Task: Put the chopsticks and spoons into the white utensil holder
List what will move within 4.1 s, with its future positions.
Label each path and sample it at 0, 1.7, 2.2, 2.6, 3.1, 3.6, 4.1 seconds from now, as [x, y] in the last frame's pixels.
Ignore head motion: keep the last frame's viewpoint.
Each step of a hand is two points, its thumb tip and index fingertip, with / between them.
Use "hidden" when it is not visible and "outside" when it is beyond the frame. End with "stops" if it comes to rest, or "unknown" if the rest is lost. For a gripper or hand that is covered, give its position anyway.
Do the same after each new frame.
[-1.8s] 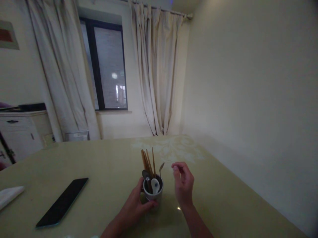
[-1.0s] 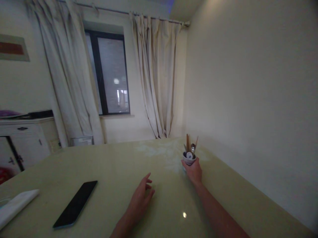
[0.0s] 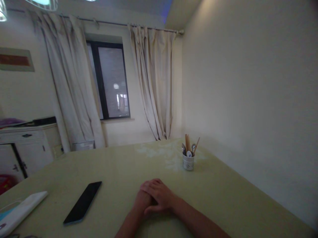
white utensil holder: [188, 162] [188, 162] [188, 162] [188, 162] [188, 162] [173, 170] [157, 179]
bunch of wooden chopsticks: [188, 144] [188, 144] [188, 144] [188, 144] [188, 144] [170, 151] [152, 158]
white ceramic spoon: [189, 154] [189, 154] [189, 154] [189, 154] [189, 154] [175, 162] [158, 172]
left hand: [160, 199]/[161, 186] [164, 204]/[170, 195] [160, 203]/[168, 196] [162, 201]/[168, 197] [153, 188]/[163, 172] [153, 189]/[154, 168] [142, 164]/[143, 159]
right hand: [144, 216]/[139, 191] [147, 197]/[154, 191] [147, 200]/[153, 191] [153, 201]/[160, 190] [186, 158]/[195, 155] unknown

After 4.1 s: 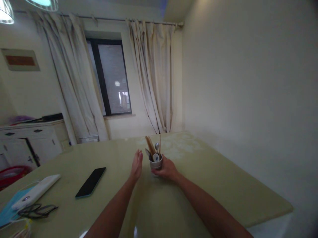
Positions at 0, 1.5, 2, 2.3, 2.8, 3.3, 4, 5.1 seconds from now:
white utensil holder: [156, 165] [149, 168] [150, 167] [150, 166] [151, 169] [155, 167] [156, 166] [154, 167]
bunch of wooden chopsticks: [151, 147] [145, 149] [134, 140] [123, 154] [129, 157] [136, 164] [136, 165] [138, 164]
left hand: [142, 152]/[143, 149] [143, 121]/[144, 132] [118, 117]/[122, 121] [120, 130]/[120, 137] [136, 159]/[136, 166] [136, 169]/[131, 168] [133, 171]/[130, 172] [141, 174]/[138, 166]
right hand: [153, 171]/[157, 158] [146, 175]/[149, 162] [146, 175]/[150, 163] [146, 174]/[150, 161] [147, 174]/[151, 162] [152, 173]/[154, 160] [152, 172]/[155, 160] [150, 173]/[153, 162]

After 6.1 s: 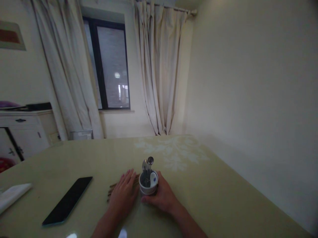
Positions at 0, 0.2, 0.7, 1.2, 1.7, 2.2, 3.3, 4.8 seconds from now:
white utensil holder: [149, 186] [148, 189] [149, 203] [159, 214] stops
bunch of wooden chopsticks: [124, 186] [130, 191] stops
slim metal spoon: [150, 165] [150, 168] [151, 176] [161, 183] [175, 173] [151, 183] [125, 173] [131, 178]
large metal spoon: [145, 169] [145, 172] [146, 182] [156, 191] [156, 191] [156, 191] [159, 190] [166, 172]
white ceramic spoon: [154, 179] [153, 183] [154, 195] [162, 203] stops
left hand: [136, 185]/[136, 174] [135, 177]/[136, 173] [145, 181]/[147, 180] [152, 188]/[154, 184] [152, 188]/[155, 188] unknown
right hand: [141, 202]/[148, 177] [141, 210]/[146, 177] [158, 188]/[146, 179] [159, 172]/[157, 179] [187, 161]/[185, 160] [163, 170]/[163, 172] [162, 170]/[157, 175] [178, 165]/[178, 165]

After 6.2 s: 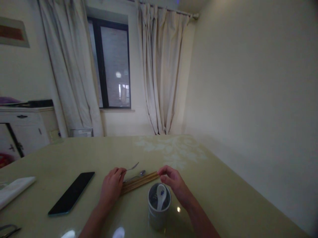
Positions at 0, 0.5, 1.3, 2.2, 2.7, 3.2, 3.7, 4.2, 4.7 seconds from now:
large metal spoon: [129, 170] [127, 176] [125, 179] stops
white ceramic spoon: [161, 196] [161, 196] [154, 176] [121, 174] [123, 174] [118, 175] stops
wooden chopstick: hidden hidden hidden hidden hidden hidden hidden [154, 176] [168, 162]
left hand: [124, 172]/[126, 172] [121, 177]/[123, 177] [146, 180]/[147, 174] [114, 177]/[120, 176] [120, 174]/[126, 173] [138, 186]/[139, 189] [140, 186]/[141, 189] [141, 180]/[143, 182] [139, 178]/[142, 178]
right hand: [160, 176]/[159, 175] [160, 189]/[158, 182] [160, 172]/[162, 171] [165, 170]/[163, 170] [163, 178]/[161, 174] [163, 180]/[159, 174] [161, 181]/[156, 176] [162, 171]/[162, 173] [182, 159]/[181, 159]

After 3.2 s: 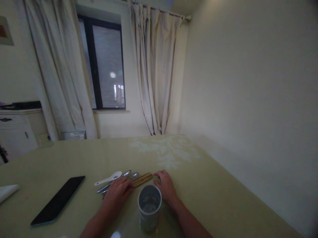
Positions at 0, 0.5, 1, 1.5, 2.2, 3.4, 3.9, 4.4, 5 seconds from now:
wooden chopstick: hidden hidden [146, 177] [161, 163] [153, 184] [150, 182] stops
wooden chopstick: hidden hidden hidden hidden hidden [162, 175] [155, 181] stops
wooden chopstick: hidden hidden hidden hidden hidden hidden [141, 172] [145, 173] [178, 160]
left hand: [131, 188]/[132, 191] [132, 188]/[133, 191] [134, 182]/[136, 184] [132, 180]/[135, 179] [134, 187]/[134, 190] [133, 184]/[135, 187] [136, 178]/[140, 175] [141, 179]/[145, 175] [131, 180]/[135, 180]
right hand: [156, 181]/[152, 175] [155, 182]/[150, 177] [155, 171]/[155, 173] [174, 159]/[173, 159] [155, 173]/[154, 169] [165, 165]/[164, 167] [157, 169]/[153, 178] [153, 171]/[152, 178] [181, 155]/[179, 156]

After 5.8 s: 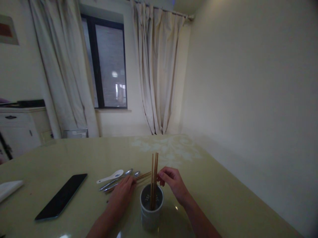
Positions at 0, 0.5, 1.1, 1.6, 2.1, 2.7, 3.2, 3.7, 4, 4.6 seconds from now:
wooden chopstick: hidden [148, 181] [180, 162] [164, 176] [158, 180] [158, 180] [158, 180] hidden hidden hidden
wooden chopstick: hidden hidden hidden hidden [140, 177] [173, 162] [168, 170] [160, 175] [158, 180] [158, 180]
wooden chopstick: hidden hidden hidden hidden hidden [137, 179] [133, 181] [136, 177] [139, 179] [183, 162]
left hand: [134, 183]/[136, 187] [145, 183]/[147, 182] [128, 181]/[130, 182] [129, 185]/[130, 188] [138, 179]/[139, 180] [132, 179]/[134, 180] [129, 186]/[131, 186] [131, 182]/[134, 184] [139, 180]/[141, 179] [140, 179]/[147, 175]
right hand: [158, 172]/[157, 179] [152, 175]/[152, 179] [185, 155]/[184, 157] [169, 163]/[168, 164] [159, 168]/[157, 178] [177, 158]/[175, 159] [174, 161]/[171, 156] [160, 169]/[158, 167] [159, 168]/[157, 174] [189, 155]/[187, 155]

